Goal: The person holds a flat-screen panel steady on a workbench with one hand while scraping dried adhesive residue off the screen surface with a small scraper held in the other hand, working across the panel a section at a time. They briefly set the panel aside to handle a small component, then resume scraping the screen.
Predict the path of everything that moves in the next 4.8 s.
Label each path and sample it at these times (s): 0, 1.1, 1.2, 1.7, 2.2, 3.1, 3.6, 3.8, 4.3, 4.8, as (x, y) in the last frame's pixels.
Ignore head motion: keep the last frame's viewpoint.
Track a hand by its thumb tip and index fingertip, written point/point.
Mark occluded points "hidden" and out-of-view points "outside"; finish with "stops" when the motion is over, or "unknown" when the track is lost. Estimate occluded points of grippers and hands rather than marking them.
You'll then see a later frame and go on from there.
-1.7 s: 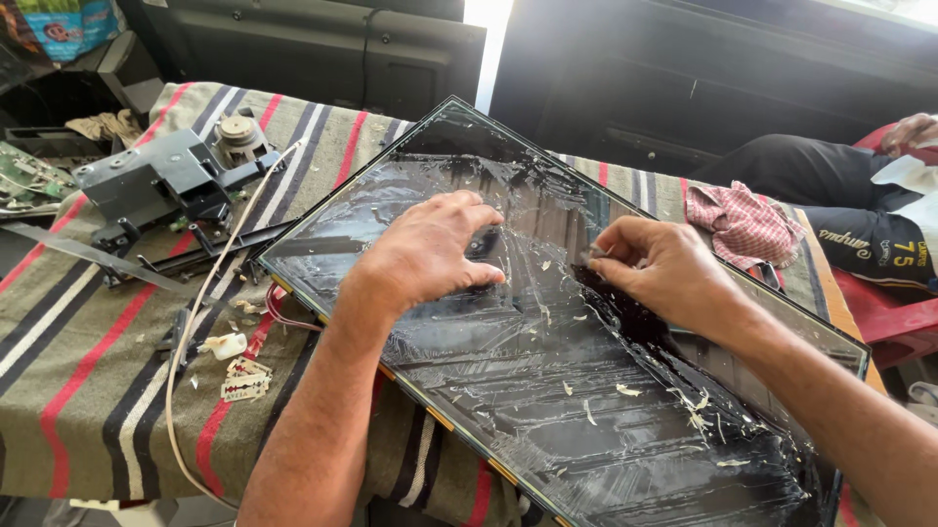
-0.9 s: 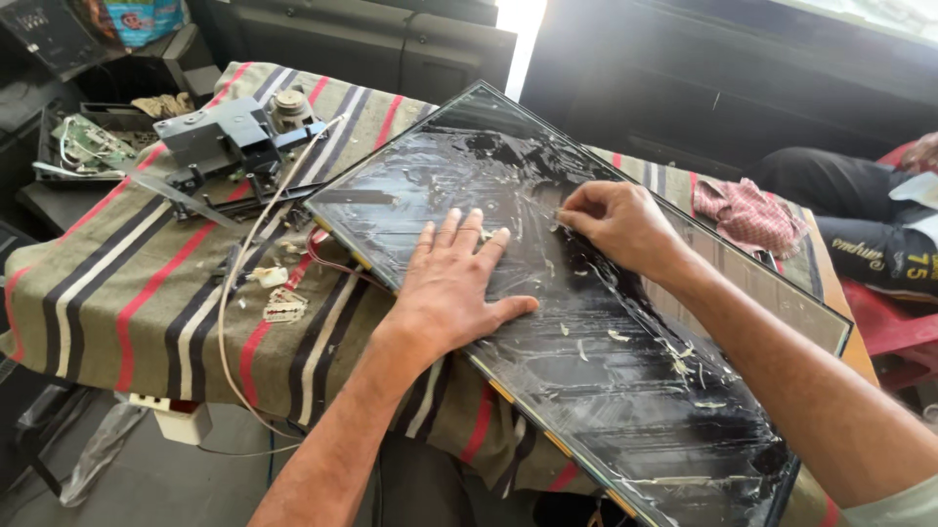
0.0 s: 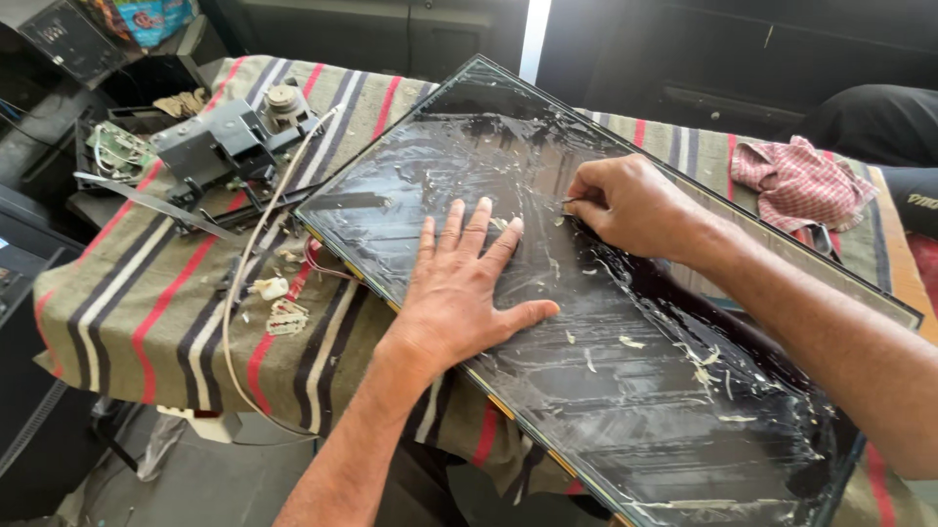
thin steel razor blade: (564, 208) (599, 253) (596, 246) (580, 207) (614, 272) (623, 282) (663, 325) (671, 326) (598, 251) (622, 282)
right hand: (572, 209)/(577, 202) (610, 255)/(615, 250) (604, 241)/(606, 239) (587, 206)/(593, 204) (626, 272)/(628, 266) (634, 283)/(636, 278) (668, 334)/(678, 322) (679, 329)/(685, 329) (603, 248)/(610, 243) (628, 283)/(635, 279)

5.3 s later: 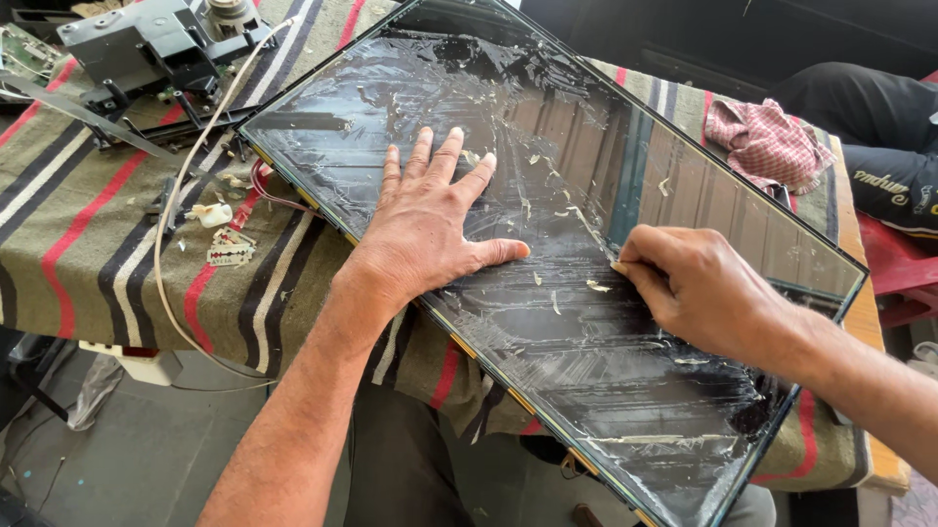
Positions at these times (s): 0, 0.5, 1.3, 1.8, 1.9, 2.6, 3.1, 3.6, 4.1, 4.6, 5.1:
thin steel razor blade: (616, 265) (630, 246) (604, 255) (642, 282) (615, 233) (587, 222) (639, 290) (563, 185) (586, 224) (647, 306) (564, 176)
right hand: (627, 270)/(631, 262) (642, 250)/(650, 246) (615, 256)/(619, 248) (650, 294)/(659, 287) (624, 235)/(638, 232) (594, 225)/(601, 220) (652, 302)/(654, 289) (566, 181)/(577, 176) (597, 233)/(601, 225) (653, 313)/(657, 303) (569, 177)/(577, 173)

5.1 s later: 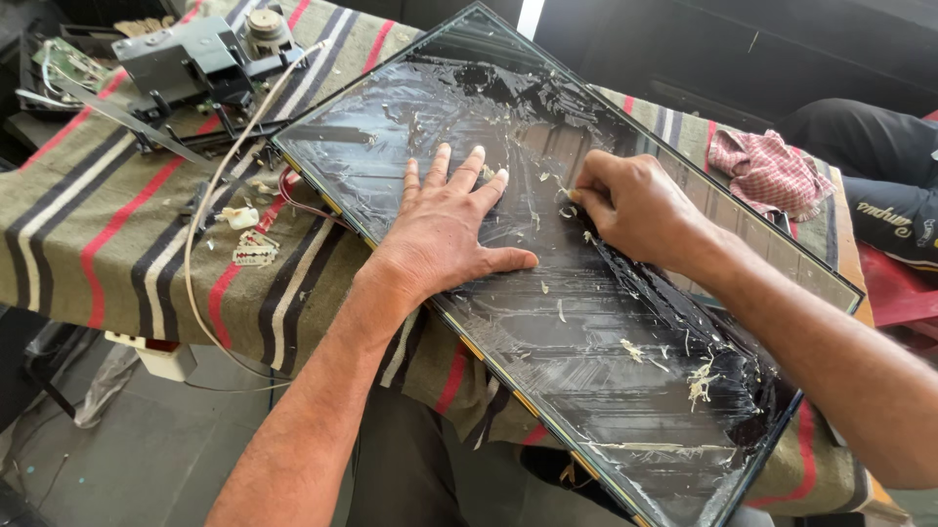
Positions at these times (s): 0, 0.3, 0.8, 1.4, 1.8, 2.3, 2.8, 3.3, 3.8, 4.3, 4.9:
thin steel razor blade: (572, 195) (587, 233) (628, 322) (723, 252) (731, 245) (673, 190) (631, 250) (639, 238) (606, 215) (576, 210) (557, 181)
left hand: (536, 269)/(497, 171) (536, 269)/(497, 171) (536, 272)/(497, 173) (651, 375)/(644, 278) (633, 299)/(612, 205) (651, 335)/(633, 242) (576, 300)/(557, 220) (590, 241)/(584, 233) (609, 303)/(609, 301) (533, 273)/(516, 228) (536, 275)/(517, 227)
right hand: (577, 196)/(584, 193) (591, 234)/(599, 226) (638, 326)/(641, 317) (727, 254)/(731, 251) (736, 254)/(737, 248) (681, 192)/(682, 184) (640, 249)/(642, 244) (638, 228)/(640, 228) (618, 215)/(619, 212) (584, 204)/(588, 201) (562, 182)/(573, 178)

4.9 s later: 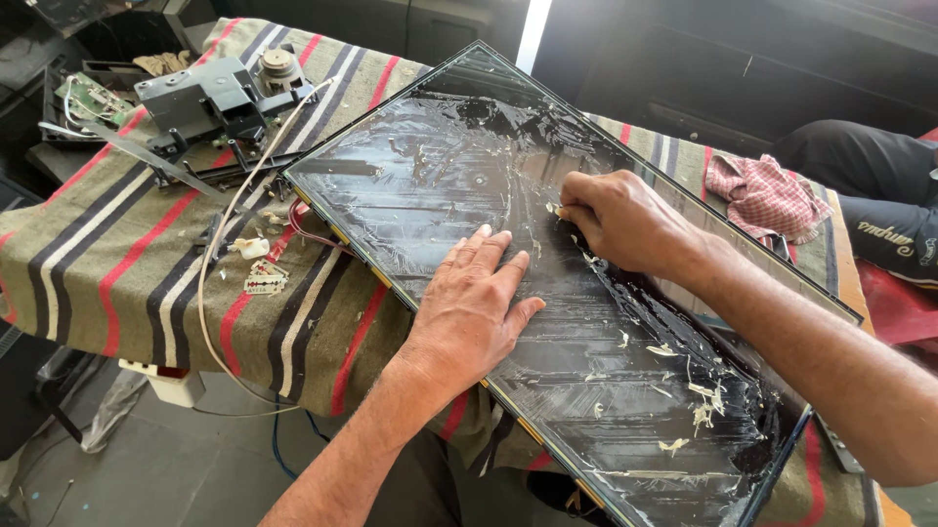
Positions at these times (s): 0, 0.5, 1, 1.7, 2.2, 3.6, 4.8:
thin steel razor blade: (558, 211) (582, 250) (554, 207) (610, 298) (633, 304) (707, 391) (761, 300)
left hand: (539, 303)/(520, 256) (539, 304)/(520, 256) (540, 302)/(522, 254) (538, 305)/(522, 260) (539, 304)/(520, 259) (539, 303)/(524, 254) (723, 389)/(751, 339)
right hand: (563, 212)/(574, 208) (588, 253)/(599, 248) (567, 206)/(573, 201) (618, 303)/(626, 292) (642, 304)/(649, 296) (715, 398)/(726, 387) (761, 295)/(771, 295)

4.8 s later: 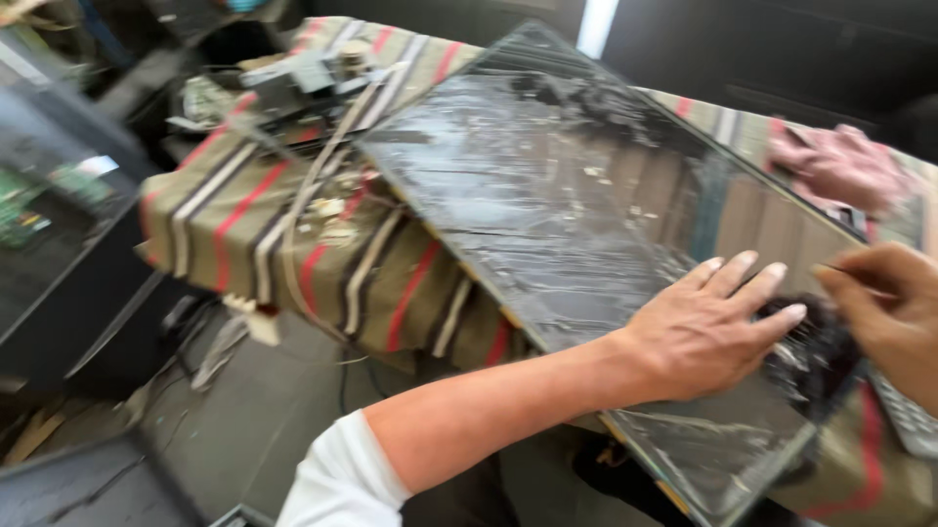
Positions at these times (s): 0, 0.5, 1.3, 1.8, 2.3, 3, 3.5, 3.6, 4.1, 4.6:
thin steel razor blade: (821, 269) (802, 263) (577, 183) (476, 210) (392, 233) stops
double-edge razor blade: (336, 239) (336, 239) (336, 233) (336, 230) (338, 227) (333, 165) (319, 219) (317, 230) (321, 231) (313, 215)
double-edge razor blade: (340, 228) (340, 228) (340, 228) (340, 228) (338, 215) (340, 161) (413, 145) (413, 157) hidden hidden
left hand: (763, 352)/(799, 302) (625, 209)/(620, 161) (356, 186)/(355, 183) (338, 221)/(321, 213) (332, 209)/(326, 212) (316, 151)/(322, 156) (330, 142)/(346, 145) (310, 146)/(321, 148) (330, 234)/(322, 217) (323, 208)/(322, 207)
right hand: (819, 263)/(833, 265) (807, 267)/(814, 265) (579, 196)/(577, 172) (378, 220)/(369, 214) (353, 202)/(347, 203) (342, 143)/(345, 156) (413, 131)/(417, 141) (406, 152)/(414, 157) (374, 222)/(372, 217) (336, 200)/(327, 175)

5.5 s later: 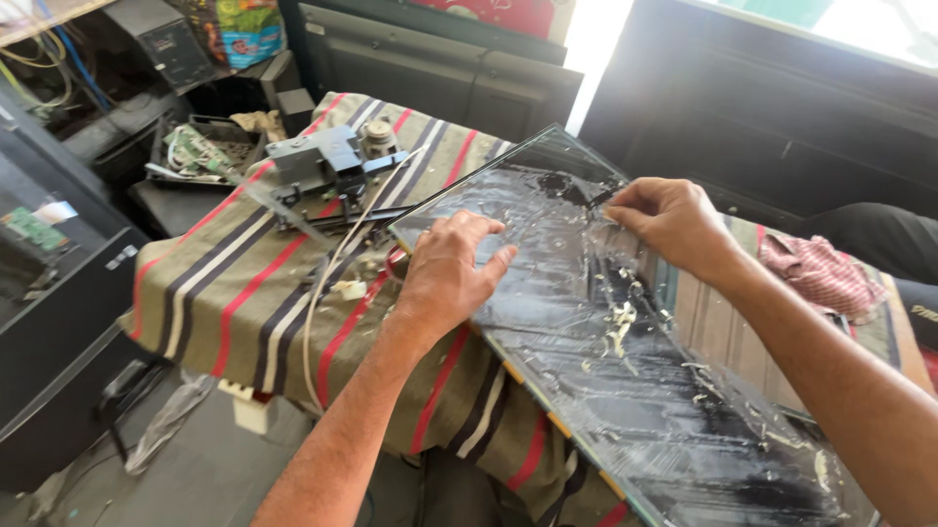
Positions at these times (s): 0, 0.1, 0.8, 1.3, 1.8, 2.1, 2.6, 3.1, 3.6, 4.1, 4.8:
double-edge razor blade: (604, 214) (622, 213) (587, 212) (578, 213) (583, 222) (610, 235) (593, 212) (578, 220) (593, 241) (578, 213) (580, 223)
left hand: (513, 251)/(498, 226) (522, 262)/(505, 226) (515, 229)/(479, 170) (523, 235)/(486, 164) (518, 239)/(476, 166) stops
right hand: (609, 209)/(611, 205) (624, 209)/(629, 213) (590, 208)/(594, 210) (578, 211)/(586, 208) (587, 222)/(595, 223) (616, 231)/(623, 225) (597, 210)/(610, 218) (581, 217)/(594, 222) (596, 236)/(613, 241) (581, 209)/(594, 216) (584, 224)/(598, 231)

